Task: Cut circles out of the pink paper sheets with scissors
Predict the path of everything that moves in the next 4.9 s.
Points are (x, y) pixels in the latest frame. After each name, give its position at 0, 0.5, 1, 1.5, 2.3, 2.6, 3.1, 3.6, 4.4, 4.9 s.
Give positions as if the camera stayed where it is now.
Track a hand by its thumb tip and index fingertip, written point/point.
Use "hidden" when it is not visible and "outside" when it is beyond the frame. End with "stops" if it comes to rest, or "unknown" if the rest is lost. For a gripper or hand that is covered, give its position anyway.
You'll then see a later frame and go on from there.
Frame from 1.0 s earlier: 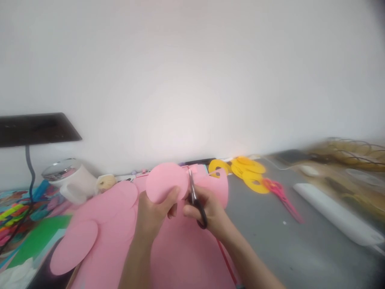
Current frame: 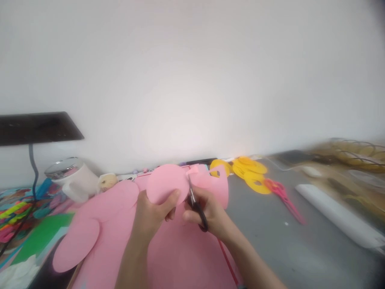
black-handled scissors: (195, 204) (195, 203) (207, 192) (196, 200) (197, 200) (197, 201) (202, 194) (203, 194) (197, 200) (199, 199)
pink paper circle: (167, 185) (168, 185) (172, 186) (170, 182) stops
left hand: (178, 191)/(171, 213) (177, 192)/(171, 213) (182, 194)/(174, 212) (179, 186)/(174, 204) (179, 190)/(173, 206) (179, 189)/(174, 205) (180, 189)/(174, 202) (181, 182)/(178, 200) (179, 184)/(173, 207) (180, 185)/(175, 207)
right hand: (180, 217)/(187, 209) (179, 215)/(188, 209) (188, 193)/(193, 191) (183, 207)/(187, 206) (183, 213)/(182, 210) (182, 213)/(186, 211) (187, 198)/(192, 199) (185, 196)/(194, 200) (184, 210)/(184, 206) (182, 203)/(187, 205)

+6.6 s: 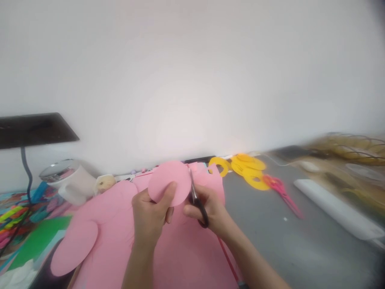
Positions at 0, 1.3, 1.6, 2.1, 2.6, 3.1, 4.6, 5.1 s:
black-handled scissors: (196, 199) (210, 186) (207, 188) (197, 200) (205, 191) (195, 200) (195, 203) (194, 204)
pink paper circle: (170, 183) (178, 188) (176, 189) (172, 185) (173, 186) (169, 189) (167, 191) (165, 192)
left hand: (175, 185)/(163, 216) (181, 185)/(169, 206) (179, 185)/(165, 205) (176, 181)/(172, 194) (181, 184)/(176, 201) (177, 186)/(168, 207) (175, 186)/(166, 205) (172, 188)/(163, 209)
right hand: (179, 212)/(189, 205) (193, 186)/(197, 184) (188, 190)/(194, 190) (178, 205)/(192, 206) (184, 194)/(193, 192) (182, 210)/(186, 208) (178, 220)/(189, 211) (178, 221)/(190, 214)

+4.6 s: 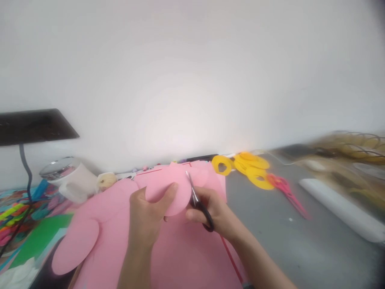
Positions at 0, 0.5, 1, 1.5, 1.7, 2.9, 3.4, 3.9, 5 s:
black-handled scissors: (198, 202) (197, 203) (196, 204) (199, 198) (207, 191) (208, 187) (222, 180) (215, 179) (212, 184)
pink paper sheet with cutouts: (206, 177) (206, 177) (206, 177) (206, 177) (206, 177) (190, 192) (198, 182) (187, 186) (181, 190)
smartphone: (55, 275) (55, 275) (55, 275) (55, 275) (55, 275) (55, 275) outside outside hidden
left hand: (177, 185)/(168, 204) (174, 186)/(165, 208) (173, 187)/(164, 209) (176, 187)/(170, 201) (180, 190)/(177, 200) (67, 258)/(66, 225) unknown
right hand: (181, 220)/(192, 210) (181, 221)/(193, 213) (181, 219)/(193, 216) (183, 202)/(191, 207) (189, 190)/(191, 189) (192, 188)/(196, 183) (212, 177)/(216, 169) (209, 180)/(212, 169) (207, 184)/(209, 173)

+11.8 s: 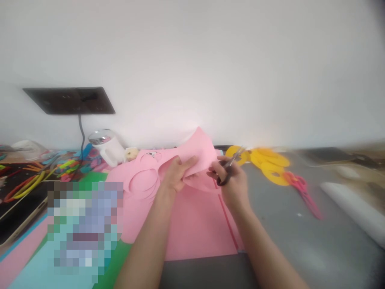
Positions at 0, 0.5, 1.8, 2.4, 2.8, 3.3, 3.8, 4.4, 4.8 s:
black-handled scissors: (229, 167) (210, 176) (206, 177) (209, 175) (213, 173) (214, 172) (216, 171) stops
pink paper sheet with cutouts: (189, 156) (189, 153) (187, 148) (192, 149) (194, 151) (197, 154) stops
right hand: (212, 162)/(215, 160) (195, 177)/(201, 171) (192, 182)/(194, 177) (193, 176)/(200, 174) (197, 172)/(205, 173) (198, 174)/(209, 172) (199, 170)/(211, 172) (201, 168)/(208, 169) (203, 167)/(213, 173)

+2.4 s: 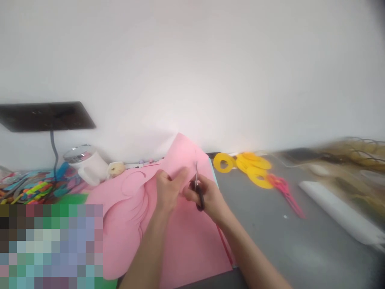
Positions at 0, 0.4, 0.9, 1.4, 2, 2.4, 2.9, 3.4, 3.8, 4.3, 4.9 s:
black-handled scissors: (198, 188) (201, 186) (203, 185) stops
right hand: (182, 191)/(189, 188) (185, 186)/(194, 187) (186, 189)/(199, 185) (187, 184)/(200, 185) (189, 182)/(197, 182) (191, 181)/(202, 185) (190, 183)/(200, 186) (190, 182)/(201, 187) (190, 184)/(207, 189) (190, 186)/(200, 187) (190, 184)/(194, 178)

